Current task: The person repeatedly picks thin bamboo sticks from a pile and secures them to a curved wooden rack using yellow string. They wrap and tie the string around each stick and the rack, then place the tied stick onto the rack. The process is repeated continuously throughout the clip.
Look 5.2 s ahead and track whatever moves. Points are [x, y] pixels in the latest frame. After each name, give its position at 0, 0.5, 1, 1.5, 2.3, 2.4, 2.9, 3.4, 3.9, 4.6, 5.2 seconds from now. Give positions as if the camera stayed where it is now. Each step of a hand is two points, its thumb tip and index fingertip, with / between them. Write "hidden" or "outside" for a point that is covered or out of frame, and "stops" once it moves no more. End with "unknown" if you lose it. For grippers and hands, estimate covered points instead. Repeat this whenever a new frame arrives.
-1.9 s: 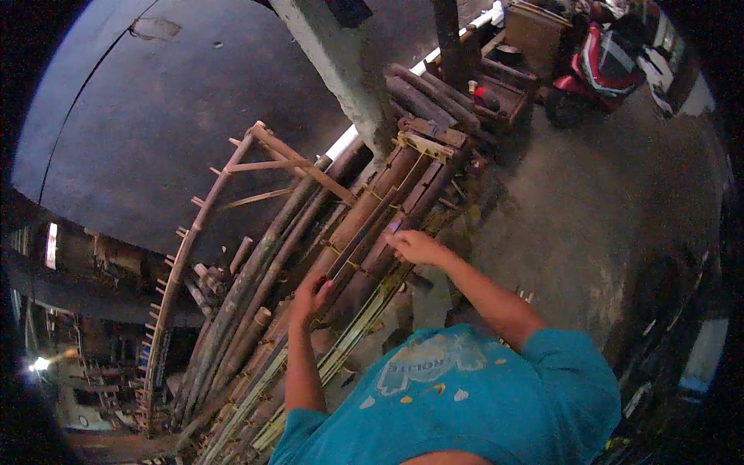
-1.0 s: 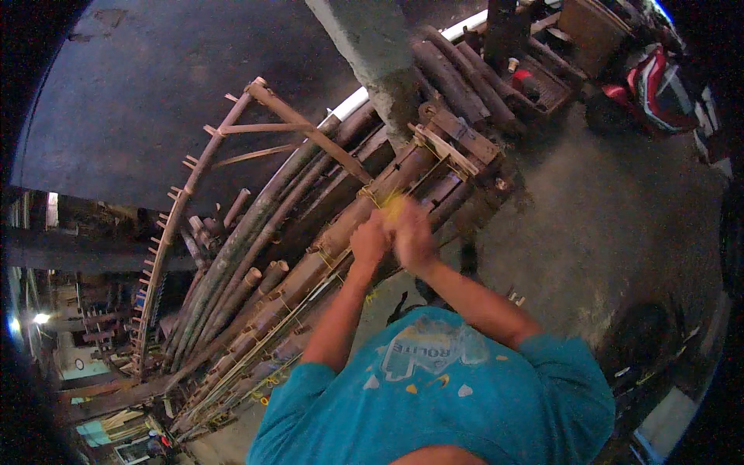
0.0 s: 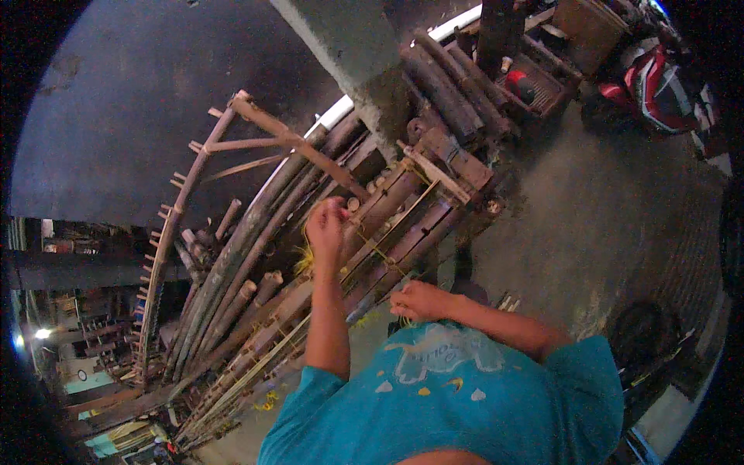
yellow string: [421, 177] [425, 191] [418, 122] [422, 192] [421, 176] stops
yellow string: hidden hidden hidden hidden [330, 308] [330, 308] [286, 349] [333, 339] [326, 301] stops
left hand: [339, 199]/[348, 201] [419, 197]/[413, 191] [419, 201]/[416, 204] [424, 195]/[421, 192] [252, 254]/[250, 253] [266, 264]/[264, 264] [335, 296]/[331, 291] [321, 297]/[322, 292] [291, 249]/[294, 245] [279, 320]/[277, 310] [296, 331]/[289, 325]
right hand: [396, 309]/[404, 306] [471, 218]/[463, 220] [367, 178]/[376, 167] [463, 253]/[472, 250] [427, 294]/[417, 301] [407, 308]/[399, 317] [257, 365]/[260, 357] [325, 337]/[339, 337] [350, 350]/[350, 342] [322, 354]/[318, 351] [322, 338]/[315, 343]

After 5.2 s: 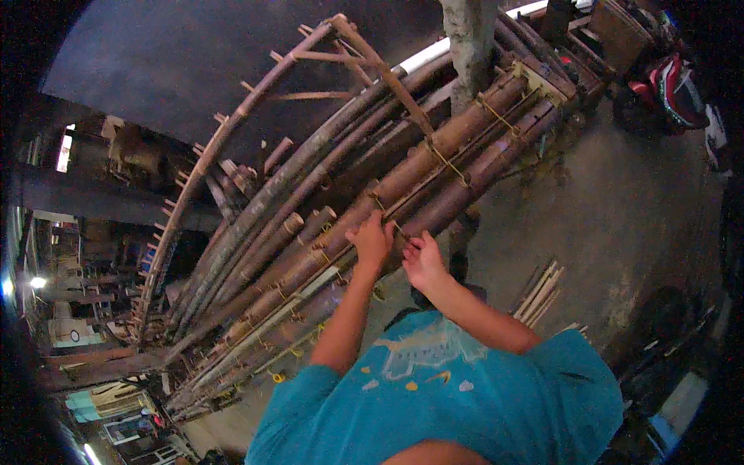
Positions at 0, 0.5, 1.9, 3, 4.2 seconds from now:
yellow string: [395, 227] [305, 188] [380, 222] [380, 222] hidden
yellow string: [329, 258] [329, 258] [240, 262] [346, 254] hidden
yellow string: hidden hidden hidden [299, 293] [256, 301]
left hand: [389, 225]/[380, 217] [384, 222]/[385, 216] [332, 264]/[329, 255] [278, 254]/[280, 255] [292, 299]/[294, 294]
right hand: [427, 227]/[415, 235] [341, 187]/[359, 181] [279, 263]/[286, 262] [320, 349]/[313, 341] [230, 269]/[238, 277]

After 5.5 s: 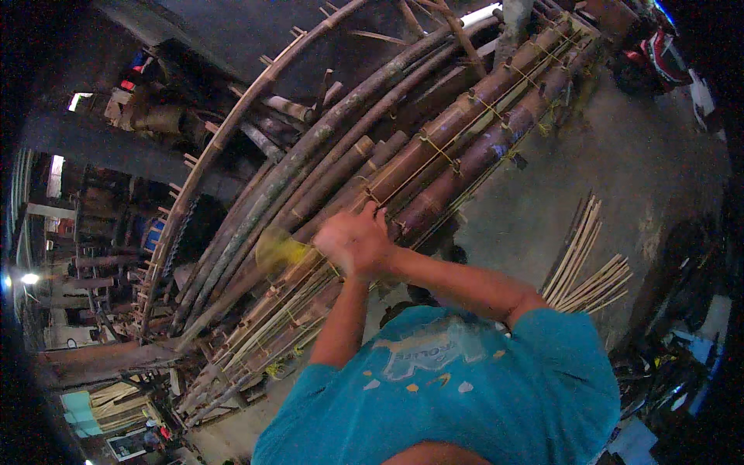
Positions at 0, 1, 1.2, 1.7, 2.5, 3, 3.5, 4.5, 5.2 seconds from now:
yellow string: [291, 250] [371, 209] [383, 207] [383, 207] [383, 207] [383, 207] hidden hidden hidden
yellow string: hidden hidden [336, 265] [314, 255] [340, 273] [322, 273] [322, 273] hidden hidden
yellow string: hidden hidden hidden hidden hidden [299, 299] [255, 282] [300, 299] [272, 309]
left hand: [381, 218]/[373, 213] [356, 175]/[354, 179] [326, 209]/[322, 209] [331, 258]/[332, 253] [285, 206]/[288, 204] [278, 293]/[277, 288] [292, 300]/[295, 294] [272, 252]/[270, 248] [181, 250]/[185, 249]
right hand: [335, 239]/[328, 238] [376, 303]/[369, 291] [359, 298]/[352, 293] [291, 241]/[305, 234] [361, 296]/[360, 293] [330, 327]/[321, 329] [254, 286]/[264, 278] [294, 352]/[308, 352] [346, 342]/[341, 338]

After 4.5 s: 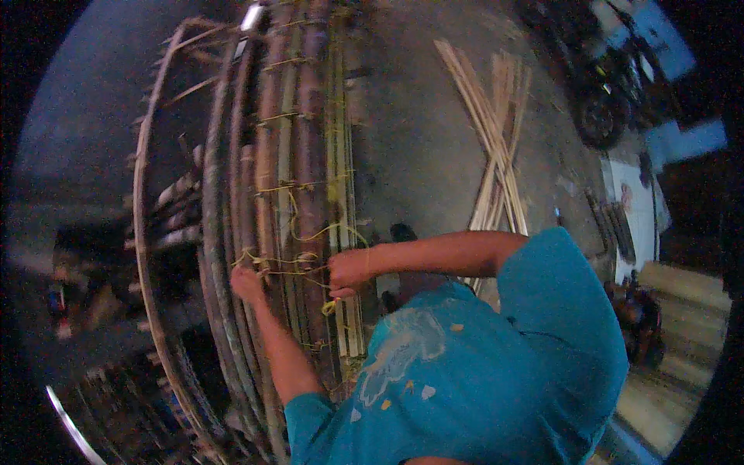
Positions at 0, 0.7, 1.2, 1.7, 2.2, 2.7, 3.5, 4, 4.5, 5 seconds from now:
yellow string: [296, 265] [280, 293] [285, 271] [285, 271] [285, 271] [285, 271] hidden hidden hidden hidden
yellow string: hidden hidden [310, 349] [287, 399] [296, 352] [292, 352] [292, 352] [292, 352] hidden hidden
yellow string: hidden hidden hidden hidden hidden hidden hidden [315, 409] [294, 438] [315, 414]
left hand: [246, 266]/[244, 268] [177, 347]/[180, 344] [308, 335]/[296, 333] [293, 340]/[294, 339] [245, 322]/[246, 322] [310, 383]/[304, 381] [262, 382]/[264, 376] [295, 411]/[291, 410] [316, 410]/[312, 405] [278, 423]/[279, 416]
right hand: [332, 301]/[345, 290] [363, 240]/[357, 245] [321, 312]/[317, 323] [283, 377]/[293, 373] [357, 364]/[357, 356] [316, 384]/[312, 386] [362, 398]/[368, 389] [357, 426]/[351, 423] [282, 432]/[278, 419] [352, 437]/[363, 426]

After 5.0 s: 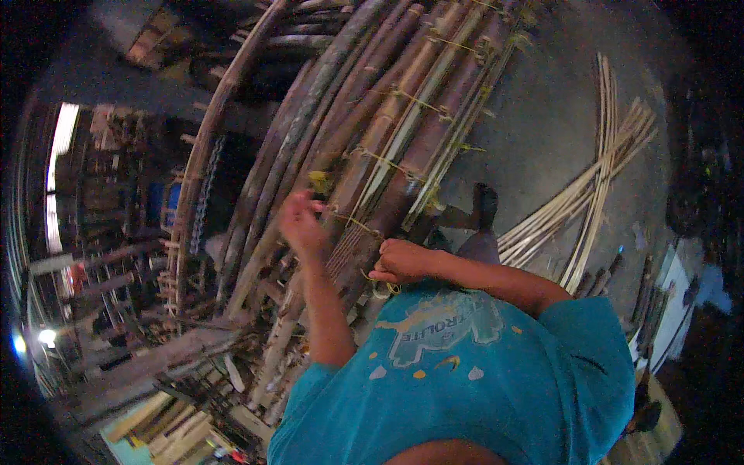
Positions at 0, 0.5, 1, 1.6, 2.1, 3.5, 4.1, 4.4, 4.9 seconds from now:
long thin bamboo strip: hidden hidden hidden hidden hidden [613, 150] [627, 141] [680, 83] hidden
yellow string: [352, 223] [359, 227] [365, 168] hidden hidden hidden hidden hidden hidden
yellow string: hidden hidden [434, 222] [475, 197] hidden hidden hidden hidden hidden
left hand: [308, 197]/[316, 192] [318, 177]/[315, 176] [356, 187]/[351, 178] [351, 191]/[343, 183] [362, 188]/[345, 181] [586, 161]/[585, 149] [601, 163]/[591, 152] [602, 130]/[593, 126] [570, 22]/[562, 22]
right hand: [378, 277]/[397, 273] [417, 212]/[407, 223] [495, 196]/[490, 206] [475, 193]/[468, 210] [493, 186]/[484, 191] [587, 167]/[586, 173] [606, 162]/[607, 166] [660, 114]/[659, 116] outside

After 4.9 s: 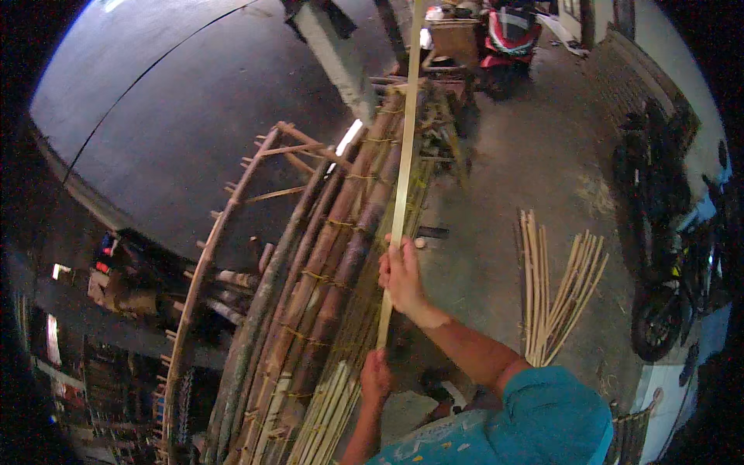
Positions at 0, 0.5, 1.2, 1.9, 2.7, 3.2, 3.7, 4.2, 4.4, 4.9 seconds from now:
long thin bamboo strip: [399, 221] [320, 273] [372, 128] [376, 127] [388, 98] stops
yellow string: hidden hidden [379, 126] [379, 126] [391, 104] stops
yellow string: hidden hidden hidden [398, 89] [398, 89] [398, 89] [376, 100] [390, 94] [405, 93] [396, 90]
left hand: [378, 357]/[378, 349] [254, 418]/[253, 427] [364, 154]/[355, 156] [387, 127]/[386, 127] [391, 124]/[391, 126] [363, 132]/[360, 137] [403, 107]/[401, 109] [397, 97]/[398, 101] [373, 90]/[374, 95] [360, 138]/[353, 144]
right hand: [391, 248]/[384, 243] [321, 352]/[321, 352] [464, 196]/[462, 203] [425, 136]/[425, 142] [387, 108]/[396, 116] [424, 116]/[426, 121] [384, 90]/[386, 96] [431, 102]/[437, 105] [435, 109]/[441, 113] [412, 149]/[410, 156]

